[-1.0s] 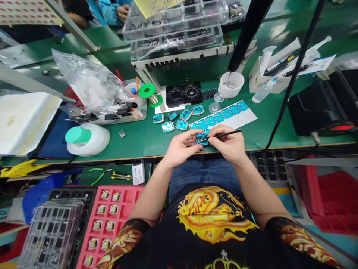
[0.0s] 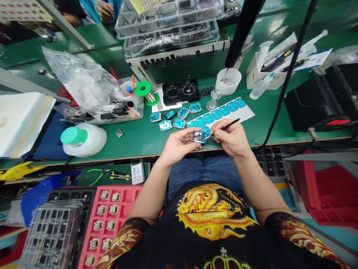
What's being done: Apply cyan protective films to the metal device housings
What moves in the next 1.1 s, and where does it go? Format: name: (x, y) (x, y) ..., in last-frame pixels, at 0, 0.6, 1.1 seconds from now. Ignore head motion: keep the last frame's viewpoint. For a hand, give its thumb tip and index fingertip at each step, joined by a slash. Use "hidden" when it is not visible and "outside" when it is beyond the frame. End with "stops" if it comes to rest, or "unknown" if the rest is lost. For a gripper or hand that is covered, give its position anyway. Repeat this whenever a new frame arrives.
metal device housing with cyan film: (199, 137) (189, 135) (176, 138)
black tweezers: (224, 128) (235, 120) (235, 123)
left hand: (203, 145)/(202, 131) (194, 143)/(188, 132) (176, 144)/(176, 134)
right hand: (214, 132)/(217, 131) (230, 116)/(232, 117) (224, 120)/(226, 121)

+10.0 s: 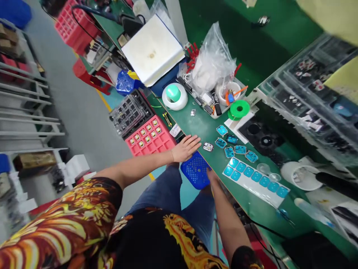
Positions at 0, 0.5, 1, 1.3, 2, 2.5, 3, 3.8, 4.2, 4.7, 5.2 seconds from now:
small grey circuit module: (193, 113) (194, 113) (206, 130) hidden hidden hidden hidden hidden hidden hidden hidden
left hand: (193, 154)/(200, 145) (195, 114)/(192, 112) (209, 133)/(204, 133) unknown

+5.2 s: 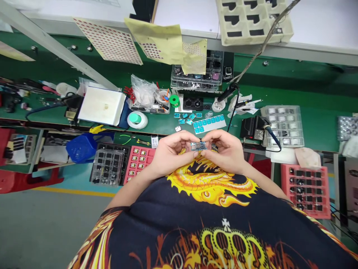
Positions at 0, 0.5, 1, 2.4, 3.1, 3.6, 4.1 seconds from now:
left hand: (199, 155)/(199, 142) (202, 158)/(199, 144) (203, 165)/(197, 148) (203, 160)/(198, 144) stops

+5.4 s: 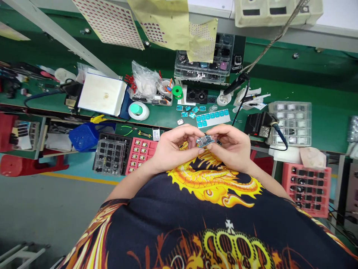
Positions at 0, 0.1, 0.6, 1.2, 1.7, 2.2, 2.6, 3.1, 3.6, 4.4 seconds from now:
small grey circuit module: (205, 140) (204, 140) (204, 139) (202, 137) (201, 138) (203, 138) (204, 132) (205, 133) (205, 134) (202, 138)
left hand: (205, 152)/(205, 137) (206, 152)/(205, 137) (207, 152)/(203, 136) (205, 150)/(201, 135) (205, 151)/(201, 136) (204, 149)/(202, 135) (203, 136)/(202, 141) (201, 132)/(200, 145) (201, 134)/(200, 145) (202, 143)/(205, 139)
right hand: (205, 145)/(206, 134) (205, 144)/(206, 133) (204, 143)/(205, 131) (203, 142)/(203, 130) (203, 143)/(202, 131) (204, 142)/(204, 131) (206, 136)/(210, 136) (209, 133)/(211, 137) (209, 135)/(211, 138) (205, 141)/(205, 139)

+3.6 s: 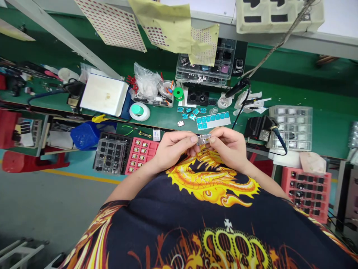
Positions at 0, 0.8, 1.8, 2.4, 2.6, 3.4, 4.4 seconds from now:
small grey circuit module: (204, 139) (201, 142) (200, 147) (202, 139) (197, 130) (207, 14) outside
left hand: (199, 139)/(198, 150) (200, 148)/(203, 144) (193, 146)/(201, 141) (200, 144)/(204, 135) (197, 137)/(199, 126) (213, 24)/(204, 4) outside
right hand: (208, 141)/(209, 143) (203, 146)/(203, 144) (203, 150)/(204, 142) (204, 140)/(206, 134) (227, 128)/(227, 117) (354, 9)/(349, 15) outside

